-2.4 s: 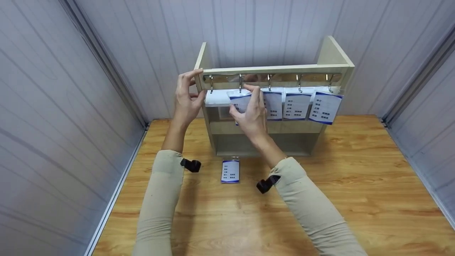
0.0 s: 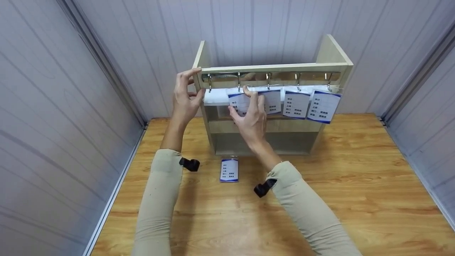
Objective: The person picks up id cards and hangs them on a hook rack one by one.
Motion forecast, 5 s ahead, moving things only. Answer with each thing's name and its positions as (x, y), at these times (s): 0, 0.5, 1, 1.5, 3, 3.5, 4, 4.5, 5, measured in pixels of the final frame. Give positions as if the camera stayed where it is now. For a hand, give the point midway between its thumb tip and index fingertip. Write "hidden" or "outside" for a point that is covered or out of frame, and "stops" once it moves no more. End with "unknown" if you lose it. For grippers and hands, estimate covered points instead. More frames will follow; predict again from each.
right hand: (234, 98) (236, 100) (237, 104) (238, 115) (228, 148) (224, 155) (222, 160) (218, 164) (218, 164)

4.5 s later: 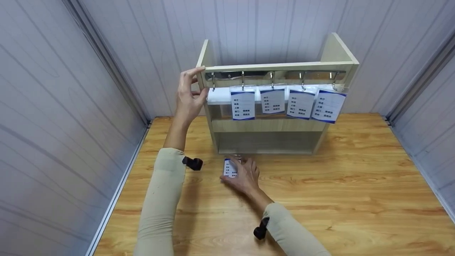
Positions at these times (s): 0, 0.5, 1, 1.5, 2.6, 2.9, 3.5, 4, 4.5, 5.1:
blue and white ID card: (232, 169) (232, 169) (234, 169) (231, 171) (228, 172) (227, 169) (230, 165) (232, 160) (233, 155) (231, 145)
right hand: (222, 165) (221, 164) (224, 169) (227, 172) (226, 173) (224, 170) (227, 165) (230, 160) (230, 154) (227, 142)

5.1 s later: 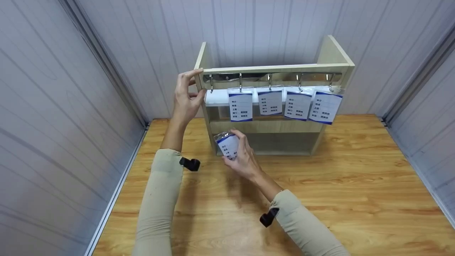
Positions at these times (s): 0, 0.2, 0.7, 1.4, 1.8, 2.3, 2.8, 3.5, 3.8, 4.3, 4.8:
blue and white ID card: (229, 146) (229, 141) (226, 131) (221, 117) (218, 111) (216, 106) stops
right hand: (226, 144) (225, 139) (221, 128) (215, 113) (214, 106) (211, 102) (211, 102) (210, 100) (211, 100) (211, 101) (213, 105)

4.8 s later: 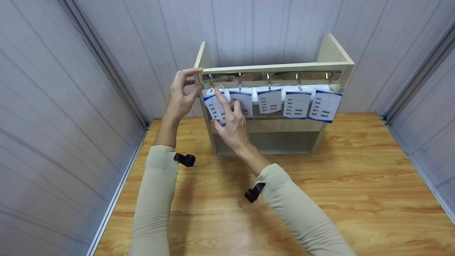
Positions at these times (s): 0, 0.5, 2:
right hand: (212, 105) (213, 111) (222, 132)

